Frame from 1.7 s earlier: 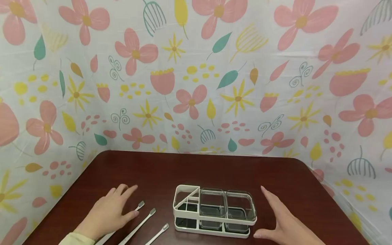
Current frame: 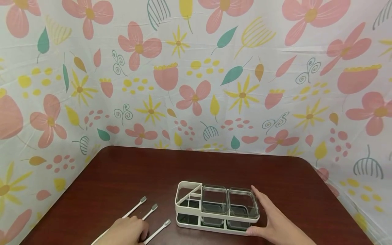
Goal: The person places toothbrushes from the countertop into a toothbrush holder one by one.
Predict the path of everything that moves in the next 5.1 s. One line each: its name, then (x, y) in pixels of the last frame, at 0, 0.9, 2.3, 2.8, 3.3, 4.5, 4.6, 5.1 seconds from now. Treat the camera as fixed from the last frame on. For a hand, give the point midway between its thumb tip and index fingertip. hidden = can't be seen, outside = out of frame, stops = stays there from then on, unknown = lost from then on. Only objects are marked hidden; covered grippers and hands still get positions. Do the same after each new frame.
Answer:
white toothbrush: (152, 237) (149, 237) (146, 220) (147, 208) (158, 194) (180, 179) (182, 179) (187, 185)
left hand: (147, 242) (148, 241) (150, 222) (155, 207) (165, 195) (186, 175) (187, 175) (194, 183)

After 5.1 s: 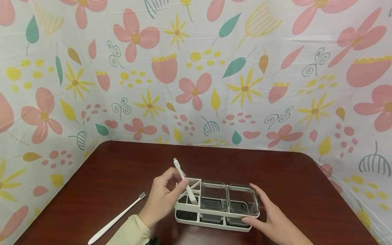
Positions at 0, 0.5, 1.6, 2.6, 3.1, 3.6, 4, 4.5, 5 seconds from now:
white toothbrush: (185, 182) (187, 187) (188, 191) stops
left hand: (193, 181) (195, 187) (197, 193) (197, 190) (190, 180) (173, 179) (162, 184) (153, 195) (150, 209)

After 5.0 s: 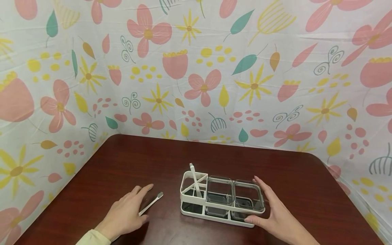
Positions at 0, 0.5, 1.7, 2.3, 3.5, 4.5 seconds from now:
white toothbrush: (143, 212) (143, 212) (141, 213) (141, 207) (146, 194) (152, 182)
left hand: (158, 201) (151, 212) (147, 213) (151, 205) (156, 190) (160, 180)

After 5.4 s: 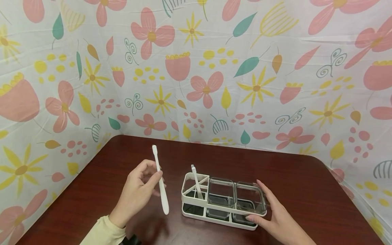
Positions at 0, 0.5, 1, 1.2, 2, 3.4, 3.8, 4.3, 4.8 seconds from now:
white toothbrush: (161, 180) (168, 177) (175, 174) (178, 173) (185, 176) (196, 184) stops
left hand: (168, 173) (174, 166) (179, 166) (182, 167) (190, 170) (204, 183) (204, 186) stops

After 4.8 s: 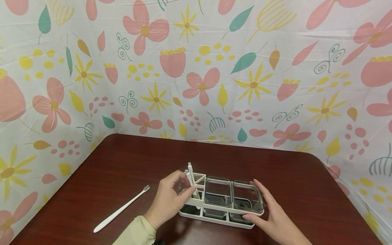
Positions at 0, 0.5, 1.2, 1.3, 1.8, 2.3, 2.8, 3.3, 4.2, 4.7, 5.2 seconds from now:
white toothbrush: (123, 208) (123, 208) (123, 208) (123, 208) (123, 208) (123, 208) (123, 208) (123, 208) (123, 208) (131, 202) (132, 201)
left hand: (200, 187) (198, 186) (184, 178) (182, 174) (166, 170) (151, 173) (143, 177) (142, 185) (140, 196) (138, 200) (137, 202)

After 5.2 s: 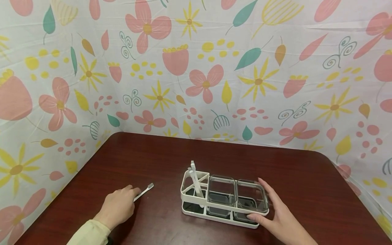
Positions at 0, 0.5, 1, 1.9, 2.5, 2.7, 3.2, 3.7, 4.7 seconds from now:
white toothbrush: (135, 199) (135, 199) (135, 199) (134, 197) (134, 195) (135, 194) (137, 189) (139, 187) (146, 184)
left hand: (141, 200) (141, 199) (141, 200) (145, 195) (148, 187) (147, 187) (148, 184) (149, 180) (154, 177)

